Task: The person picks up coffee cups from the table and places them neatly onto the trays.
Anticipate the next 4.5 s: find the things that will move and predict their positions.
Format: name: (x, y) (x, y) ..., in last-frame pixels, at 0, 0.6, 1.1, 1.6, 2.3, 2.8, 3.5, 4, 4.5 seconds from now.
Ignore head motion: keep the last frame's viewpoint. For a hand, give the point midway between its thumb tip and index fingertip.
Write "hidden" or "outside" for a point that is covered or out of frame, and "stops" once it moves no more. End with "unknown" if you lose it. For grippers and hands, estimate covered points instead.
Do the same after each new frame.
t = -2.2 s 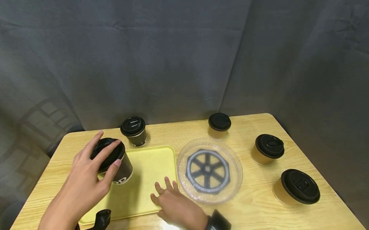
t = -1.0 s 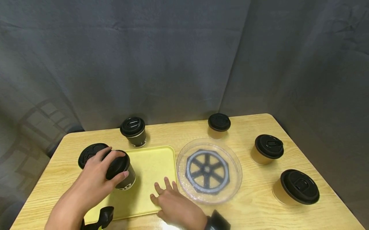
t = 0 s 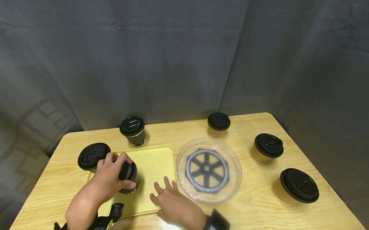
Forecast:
left hand: (134, 176) (133, 172) (126, 166) (107, 170) (75, 184) (85, 183) (92, 186) (86, 189) (86, 188)

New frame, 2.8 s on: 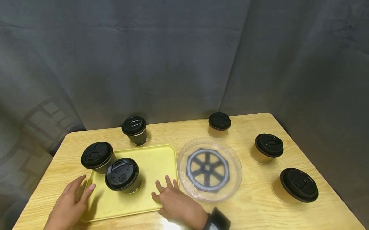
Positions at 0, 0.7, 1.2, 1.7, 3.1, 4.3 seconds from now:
right hand: (155, 207) (156, 207) (156, 207) (156, 207) (156, 173) unknown

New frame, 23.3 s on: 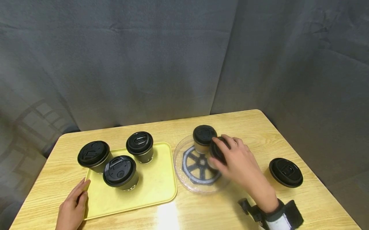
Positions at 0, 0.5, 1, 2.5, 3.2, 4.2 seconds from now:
brown paper coffee cup with black lid: (221, 153) (210, 161) (206, 163) stops
left hand: (85, 186) (86, 186) (85, 186) (75, 180) (97, 167) (165, 165)
right hand: (214, 150) (202, 158) (198, 162) (216, 153) (226, 149) (236, 141)

